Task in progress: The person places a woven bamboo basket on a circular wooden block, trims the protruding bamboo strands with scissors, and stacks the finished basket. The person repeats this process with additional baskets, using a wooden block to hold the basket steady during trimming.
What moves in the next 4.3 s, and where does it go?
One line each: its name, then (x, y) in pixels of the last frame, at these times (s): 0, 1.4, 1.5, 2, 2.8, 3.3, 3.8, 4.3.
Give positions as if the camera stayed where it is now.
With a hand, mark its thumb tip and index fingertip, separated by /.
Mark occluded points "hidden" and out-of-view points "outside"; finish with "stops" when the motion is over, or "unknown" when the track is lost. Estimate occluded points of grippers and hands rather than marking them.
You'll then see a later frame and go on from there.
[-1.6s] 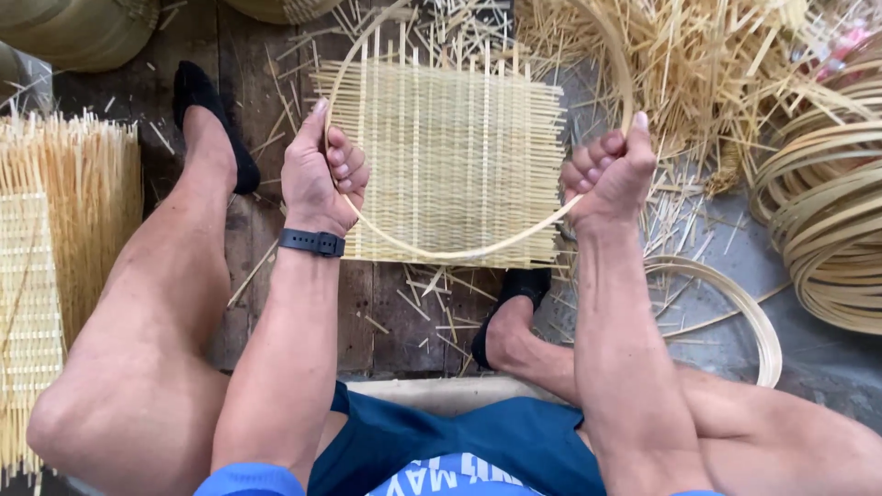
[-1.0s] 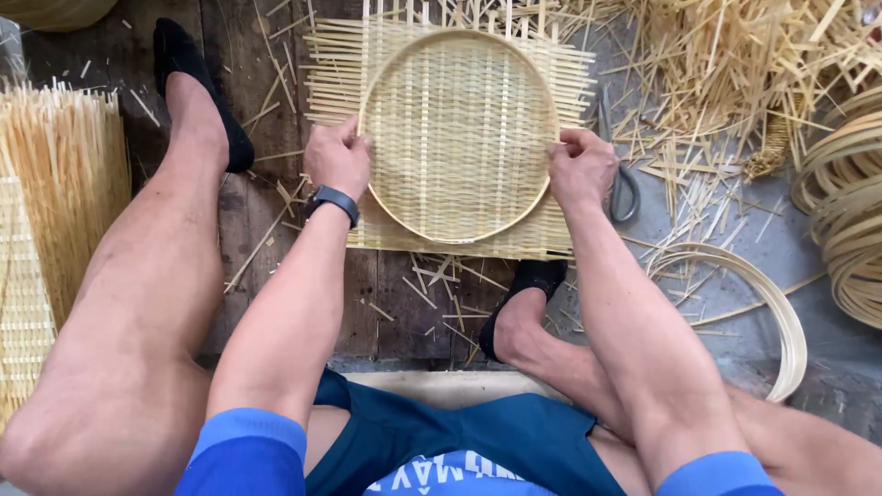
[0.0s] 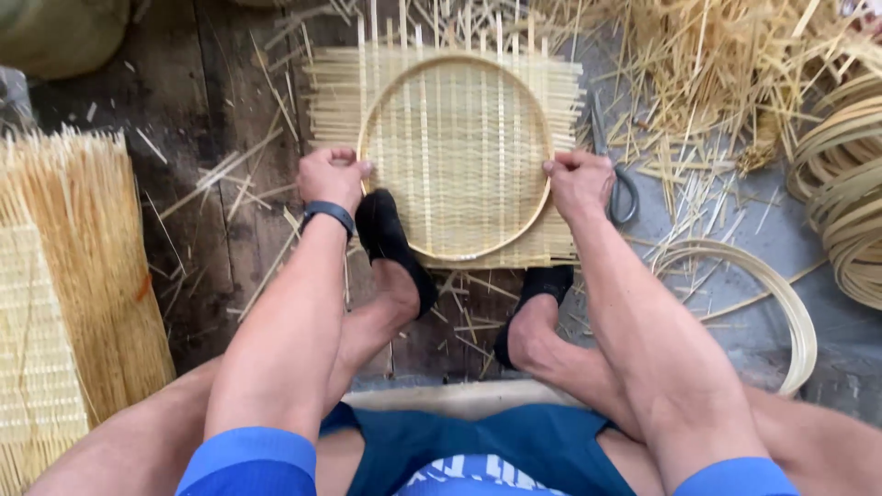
bamboo hoop: (456, 156) (471, 175) (474, 155) (466, 158) (470, 164) (464, 163) (466, 167) (458, 168)
woven bamboo mat: (452, 156) (467, 165) (467, 144) (458, 143) (469, 146) (469, 150) (463, 150) (459, 156)
left hand: (366, 164)/(353, 156) (449, 55)/(452, 59) (448, 54)/(453, 55) (452, 58)/(448, 58) (469, 55)/(448, 80) (464, 62)/(443, 82) (388, 87)/(380, 101) (370, 93)/(373, 111)
right hand: (550, 162)/(559, 155) (448, 276)/(438, 192) (435, 286)/(439, 196) (412, 263)/(422, 198) (489, 74)/(492, 81) (532, 82)/(529, 110) (400, 66)/(428, 79) (468, 54)/(475, 46)

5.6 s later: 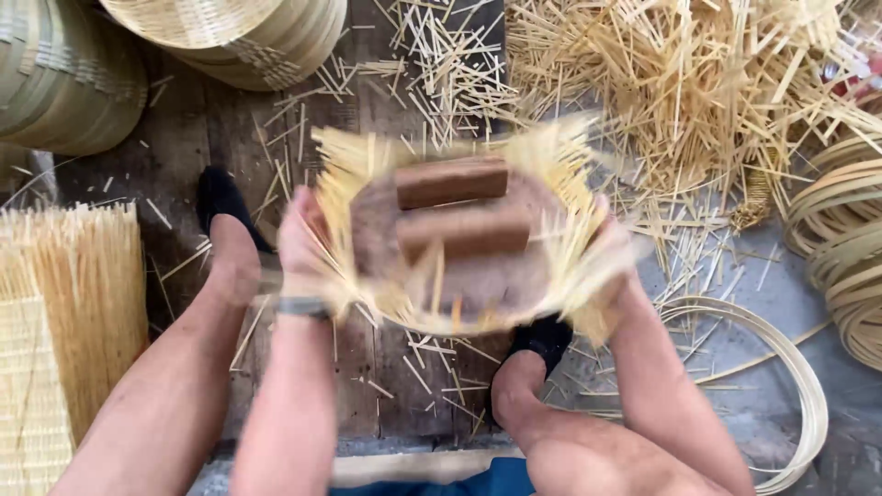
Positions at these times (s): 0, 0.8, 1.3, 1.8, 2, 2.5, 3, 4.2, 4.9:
bamboo hoop: (459, 237) (441, 237) (451, 234) (455, 249) (455, 242) (435, 227) (433, 227) (445, 233) (443, 239)
woven bamboo mat: (459, 237) (441, 244) (447, 241) (455, 251) (455, 245) (435, 232) (433, 232) (444, 238) (440, 241)
round wooden block: (458, 234) (439, 235) (450, 235) (455, 253) (455, 243) (435, 228) (433, 228) (445, 233) (443, 239)
metal scissors: (592, 215) (592, 215) (592, 215) (588, 231) (591, 235) (558, 256) (593, 251) (565, 237) (557, 216)
left hand: (297, 192)/(338, 182) (444, 252)/(385, 224) (429, 254)/(395, 198) (448, 262)/(403, 217) (440, 256)/(405, 206) (485, 248)/(441, 195) (480, 249)/(437, 194) (490, 255)/(459, 194) (463, 276)/(467, 205)
right hand: (600, 209)/(581, 212) (456, 238)/(449, 195) (466, 245)/(471, 182) (596, 239)/(614, 223) (588, 268)/(618, 248) (547, 283)/(577, 267) (561, 268)/(575, 271) (563, 248)/(588, 240) (573, 223)/(582, 221)

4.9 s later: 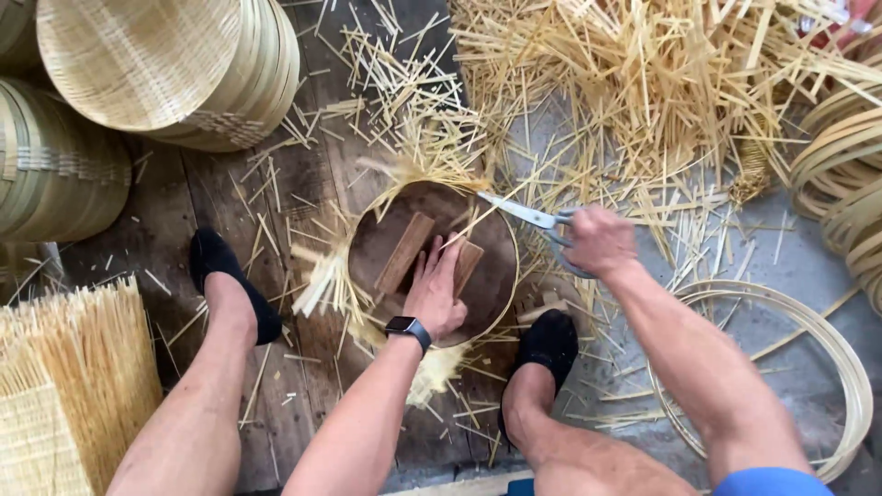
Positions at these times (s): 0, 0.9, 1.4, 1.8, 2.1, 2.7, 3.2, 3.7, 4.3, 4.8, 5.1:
bamboo hoop: (433, 265) (436, 276) (429, 275) (425, 278) (434, 271) (423, 273) (421, 283) (417, 289) (422, 290) (417, 289) (413, 285)
woven bamboo mat: (430, 267) (433, 276) (426, 275) (423, 278) (431, 271) (423, 273) (421, 283) (417, 289) (422, 290) (417, 289) (413, 285)
round wooden block: (433, 265) (436, 276) (429, 275) (425, 278) (434, 271) (423, 273) (421, 283) (417, 289) (422, 290) (417, 289) (413, 285)
metal scissors: (550, 223) (542, 223) (534, 227) (520, 226) (506, 210) (525, 218) (529, 226) (524, 234) (514, 226) (502, 232) (530, 231)
left hand: (458, 298)/(451, 229) (440, 318)/(467, 273) (442, 318)/(448, 285) (455, 238)/(375, 257) (476, 259)/(392, 245) (474, 294)/(405, 241) (462, 321)/(423, 243) (442, 315)/(436, 254) (436, 324)/(457, 273) (425, 329)/(458, 293) (417, 332)/(454, 303)
right hand: (567, 229)/(576, 225) (550, 230)/(564, 221) (549, 243)/(558, 225) (542, 220)/(551, 218) (531, 227)/(538, 217) (545, 230)/(555, 220) (539, 231)/(551, 216) (534, 239)/(546, 223) (521, 235)/(538, 212) (509, 236)/(526, 210) (528, 239)/(546, 225)

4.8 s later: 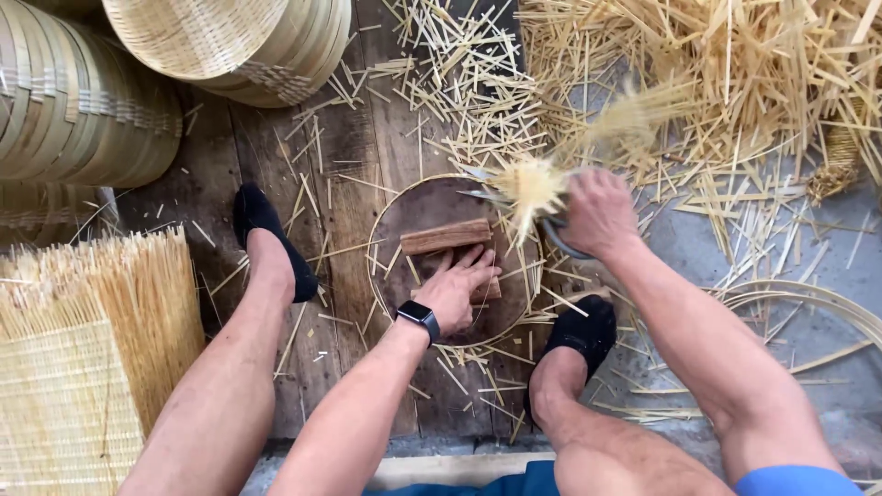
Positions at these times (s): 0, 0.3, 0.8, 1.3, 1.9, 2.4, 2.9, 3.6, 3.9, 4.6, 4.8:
bamboo hoop: (455, 262) (450, 258) (451, 265) (452, 268) (458, 264) (458, 264) (460, 268) (460, 262) (460, 270) (469, 258) (472, 248)
woven bamboo mat: (455, 262) (450, 258) (451, 265) (452, 268) (458, 264) (458, 264) (460, 268) (460, 262) (460, 270) (469, 258) (472, 248)
round wooden block: (455, 262) (450, 258) (451, 265) (452, 268) (458, 264) (458, 264) (460, 268) (460, 262) (460, 270) (469, 258) (472, 248)
metal scissors: (549, 209) (578, 210) (546, 197) (534, 191) (690, 223) (631, 261) (649, 218) stops
left hand: (460, 303)/(496, 269) (451, 305)/(491, 280) (447, 331)/(481, 305) (454, 321)/(481, 306) (495, 279)/(487, 263) (466, 73)/(460, 74) (511, 197)/(497, 191) (408, 187)/(398, 191) (392, 225)/(386, 222) (389, 282)/(387, 281) (398, 289)/(402, 284)
right hand: (555, 214)/(576, 187) (576, 219)/(597, 205) (564, 204)/(576, 198) (557, 197)/(560, 183) (668, 228)/(688, 228) (616, 279)/(644, 269) (537, 267)/(543, 261) (570, 262)/(578, 256) (547, 284)/(557, 281) (551, 276)/(557, 268) (559, 275)/(553, 269)

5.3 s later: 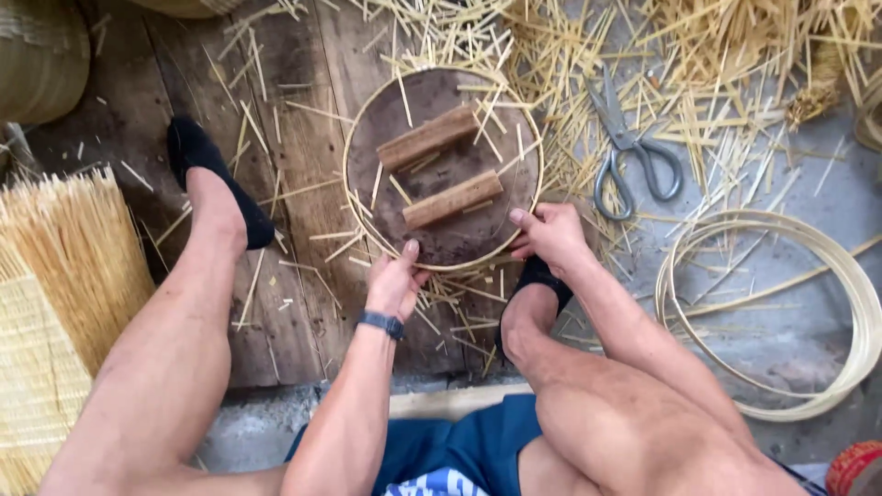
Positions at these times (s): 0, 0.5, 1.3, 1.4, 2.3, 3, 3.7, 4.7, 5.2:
bamboo hoop: (442, 169) (407, 144) (462, 95) (460, 94) (328, 73) (436, 162) outside outside outside
woven bamboo mat: (442, 169) (407, 144) (462, 95) (460, 93) (328, 73) (436, 162) outside outside outside
round wooden block: (442, 169) (410, 144) (471, 105) (470, 103) (465, 168) (456, 171) (446, 173) (465, 165) (477, 155)
left hand: (417, 248)/(419, 244) (384, 234)/(375, 222) (381, 133)/(372, 84) (376, 136)/(375, 92) (143, 11)/(203, 45) (466, 197)/(462, 157) outside outside (83, 230)/outside
right hand: (513, 216)/(511, 226) (443, 194)/(465, 152) (430, 154)/(442, 125) (432, 155)/(442, 125) (505, 232)/(493, 219) (542, 250)/(535, 230) (542, 249)/(536, 231) (554, 237)/(551, 226) (548, 203)/(549, 209)

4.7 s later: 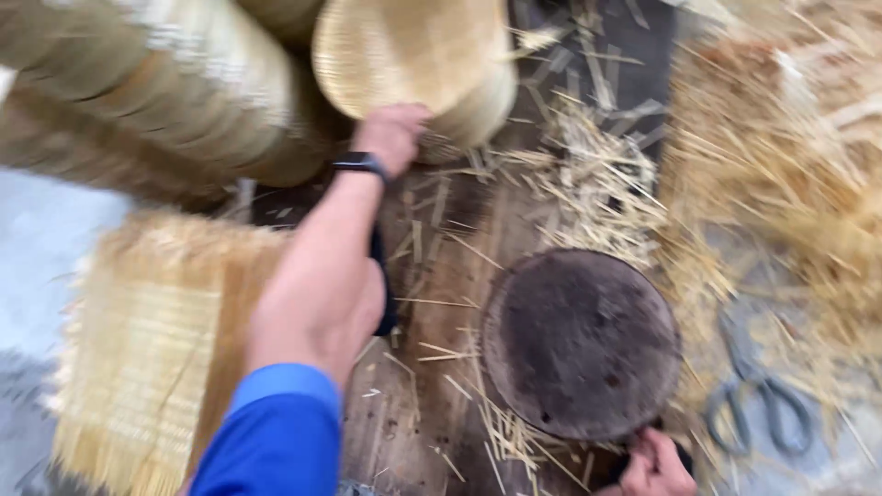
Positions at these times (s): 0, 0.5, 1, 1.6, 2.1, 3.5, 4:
bamboo hoop: (409, 41) (381, 43) stops
woven bamboo mat: (409, 44) (381, 44) stops
round wooden block: (580, 344) (588, 327) (564, 325) (542, 332) (544, 344) hidden hidden
woven bamboo mat: (145, 361) (145, 361) (86, 394) (114, 374) (29, 322) (562, 337) (568, 327)
left hand: (409, 128)/(424, 120) (276, 295)/(244, 235) (177, 383)/(149, 391) (204, 410)/(175, 398) (297, 287)/(287, 257) (509, 362)/(475, 313) (541, 432)/(577, 366)
right hand: (645, 444)/(644, 431) (637, 400)/(634, 404) (578, 412)/(577, 419) (558, 430)/(558, 443) (590, 410)/(594, 433) (623, 401)/(667, 376) (647, 403)/(689, 380)

